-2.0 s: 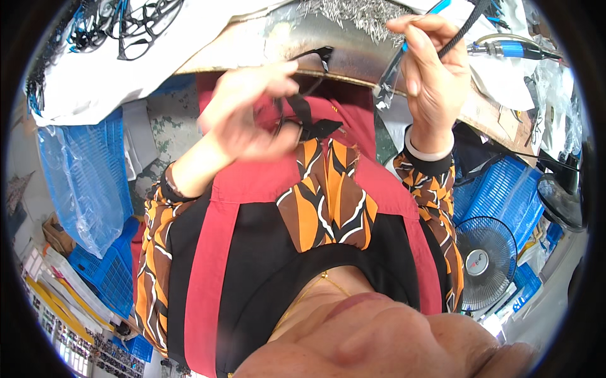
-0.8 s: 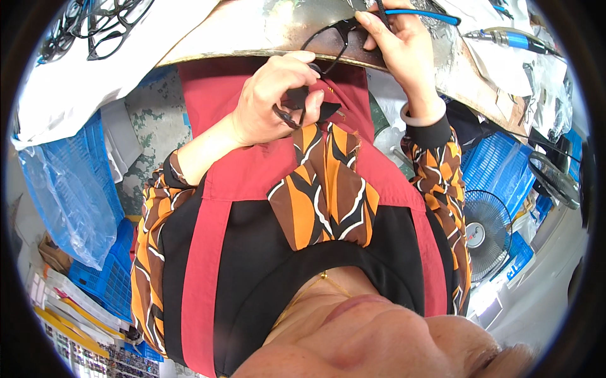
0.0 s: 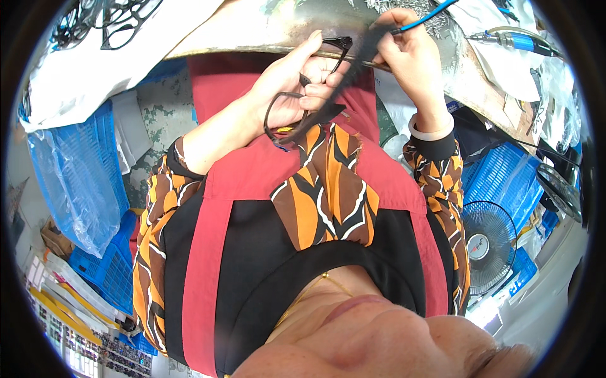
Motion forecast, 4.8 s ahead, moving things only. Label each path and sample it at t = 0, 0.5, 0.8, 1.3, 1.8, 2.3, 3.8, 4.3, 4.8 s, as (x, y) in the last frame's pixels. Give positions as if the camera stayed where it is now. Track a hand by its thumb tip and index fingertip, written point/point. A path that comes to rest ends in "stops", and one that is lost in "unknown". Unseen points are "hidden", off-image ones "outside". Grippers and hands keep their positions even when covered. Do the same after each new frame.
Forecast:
black eyeglass frame: (305, 85) (303, 86) (298, 86) (283, 6) (253, 17) (275, 50) (297, 67) (303, 52) (298, 58)
black and blue temple arm: (343, 83) (341, 72) (314, 61) outside (162, 139) (292, 203) (261, 177) (341, 156) (342, 157)
black and blue temple arm: (417, 23) (393, 8) (352, 14) (414, 71) outside (354, 28) outside (393, 74) (391, 73)
blue and black power screwdriver: (519, 41) (519, 41) (519, 41) (519, 41) (526, 48) (497, 34) (491, 30) (476, 17) (478, 8)
left hand: (315, 31)/(352, 70) (306, 31)/(348, 66) (305, 32)/(349, 66) (279, 7)/outside outside outside (300, 7)/(324, 15) (313, 69)/(318, 57) (315, 74)/(318, 64)
right hand: (385, 2)/(383, 4) (354, 7)/(361, 2) (345, 1)/outside (404, 43)/(411, 10) (514, 27)/(528, 34) outside outside outside outside

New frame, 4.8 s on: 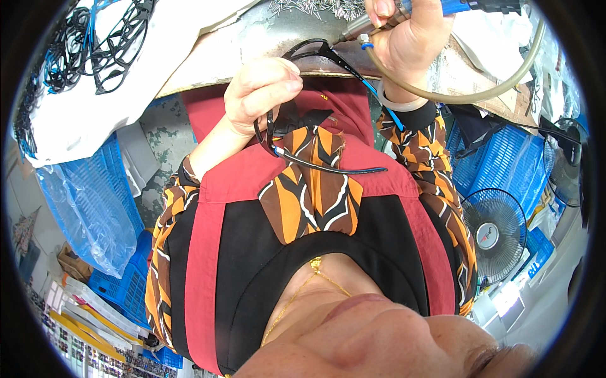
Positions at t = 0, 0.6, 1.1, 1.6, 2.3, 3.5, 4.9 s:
black eyeglass frame: (279, 83) (281, 84) (297, 92) (300, 94) (249, 124) hidden hidden
black and blue temple arm: (329, 169) (332, 168) (347, 177) (351, 177) hidden hidden hidden
black and blue temple arm: (367, 84) (365, 81) (382, 96) (385, 99) (331, 66) hidden hidden
blue and black power screwdriver: (440, 6) (440, 1) (465, 18) (466, 18) (474, 44) (522, 42) (522, 42)
bunch of assembled eyeglass frames: (114, 47) (114, 47) (114, 47) (114, 47) (114, 47) (135, 34) hidden
left hand: (298, 94)/(297, 88) (307, 99)/(305, 92) (313, 103)/(311, 99) (319, 110)/(320, 106) (280, 171)/(266, 93) (164, 78)/(139, 48) unknown
right hand: outside outside outside outside (459, 35)/(447, 12) outside unknown

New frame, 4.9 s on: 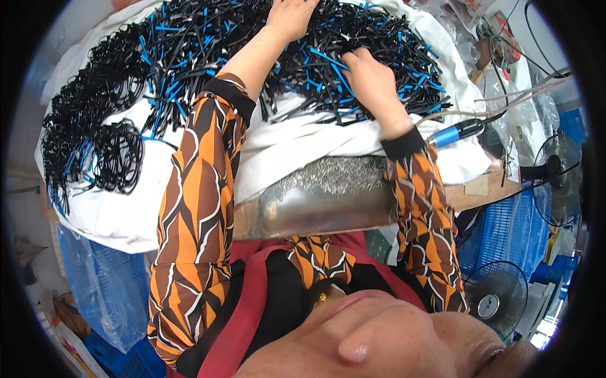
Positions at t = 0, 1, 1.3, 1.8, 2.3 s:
black and blue temple arm: (331, 60) (363, 128) (352, 144) (346, 158) (345, 152)
black and blue temple arm: hidden hidden (338, 147) (329, 174) (322, 168)
left hand: outside (273, 27)/(294, 12) (254, 31)/(276, 2) (288, 25)/(286, 19) (239, 38)/(248, 32)
right hand: (349, 69)/(349, 62) (354, 135)/(358, 125) (347, 151)/(350, 140) (345, 165)/(349, 150) (344, 161)/(347, 148)

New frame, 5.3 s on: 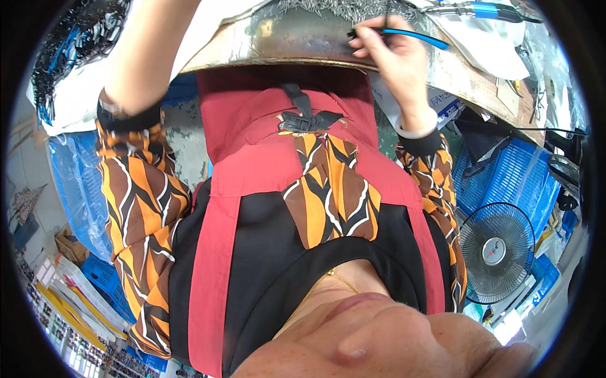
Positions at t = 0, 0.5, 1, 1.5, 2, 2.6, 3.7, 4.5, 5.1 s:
blue and black power screwdriver: (485, 10) (485, 10) (485, 10) (485, 10) (485, 10) (485, 10) (484, 8) (457, 3) (457, 4)
black and blue temple arm: (402, 33) (395, 29) (392, 36) (389, 22) (407, 33) (359, 30) hidden (321, 27) (320, 26)
black and blue temple arm: (387, 19) (376, 25) (371, 23) (360, 23) (301, 46) (366, 63) hidden (204, 91) (213, 82)
black eyeglass frame: hidden (303, 90) (304, 96) (307, 89) (298, 59) (311, 68) (255, 24) (309, 106) (311, 102)
right hand: (360, 27)/(359, 26) (351, 18)/(358, 14) (347, 20)/(352, 18) (352, 20)/(353, 16) (377, 17)/(375, 14) (353, 10)/(360, 4) (484, 1)/outside outside outside

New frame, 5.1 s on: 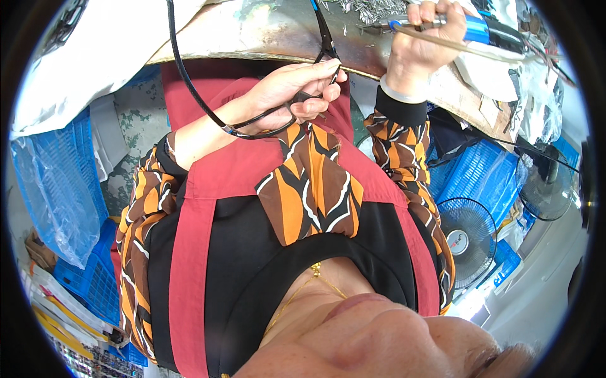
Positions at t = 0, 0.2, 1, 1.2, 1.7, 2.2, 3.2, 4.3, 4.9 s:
blue and black power screwdriver: (472, 29) (492, 55) (491, 47) (490, 56) (511, 63) (467, 28) (494, 53) (461, 28) (437, 19)
black and blue temple arm: (319, 17) (317, 18) (322, 17) (323, 20) (351, 9) (343, 13) (329, 22) (399, 100) (390, 79)
black and blue temple arm: (185, 71) (182, 72) (196, 68) (199, 72) (216, 67) (148, 57) (204, 71) (319, 113) (332, 160)
black eyeglass frame: (295, 99) (297, 99) (304, 95) (307, 95) (323, 74) (293, 51) (311, 93) (286, 18) (295, 60)
left hand: (328, 58)/(341, 82) (329, 59)/(342, 81) (334, 53)/(349, 77) (335, 53)/(354, 75) (360, 30)/(369, 48) outside/(344, 21) (340, 54)/(354, 77) outside (308, 77)/(314, 64)
right hand: outside (482, 29)/(490, 29) (480, 24)/(479, 20) (478, 35)/(479, 27) (501, 38)/(493, 24) outside (482, 30)/(483, 26) outside outside

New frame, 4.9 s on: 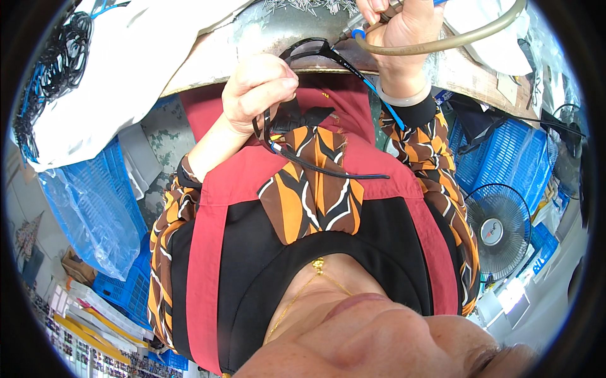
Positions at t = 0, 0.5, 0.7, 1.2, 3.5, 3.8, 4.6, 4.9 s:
blue and black power screwdriver: (417, 4) (441, 2) (445, 2) (426, 4) (500, 19) stops
black and blue temple arm: (369, 84) (373, 87) (372, 86) (366, 93) (107, 36) stops
black and blue temple arm: (327, 171) (331, 177) (330, 179) (336, 175) (178, 29) stops
black eyeglass frame: (279, 80) (280, 82) (279, 82) (278, 84) (125, 85) stops
black eyeglass frame: hidden hidden hidden hidden (248, 7) (266, 78) (292, 94) (294, 94)
pair of black and blue temple arms: hidden hidden hidden hidden hidden outside (379, 20) (379, 20)
left hand: (297, 92)/(296, 83) (300, 98)/(299, 90) (299, 100)/(298, 92) (297, 98)/(294, 97) outside (262, 45)/(294, 37) (303, 102)/(285, 95) (309, 104)/(285, 108)

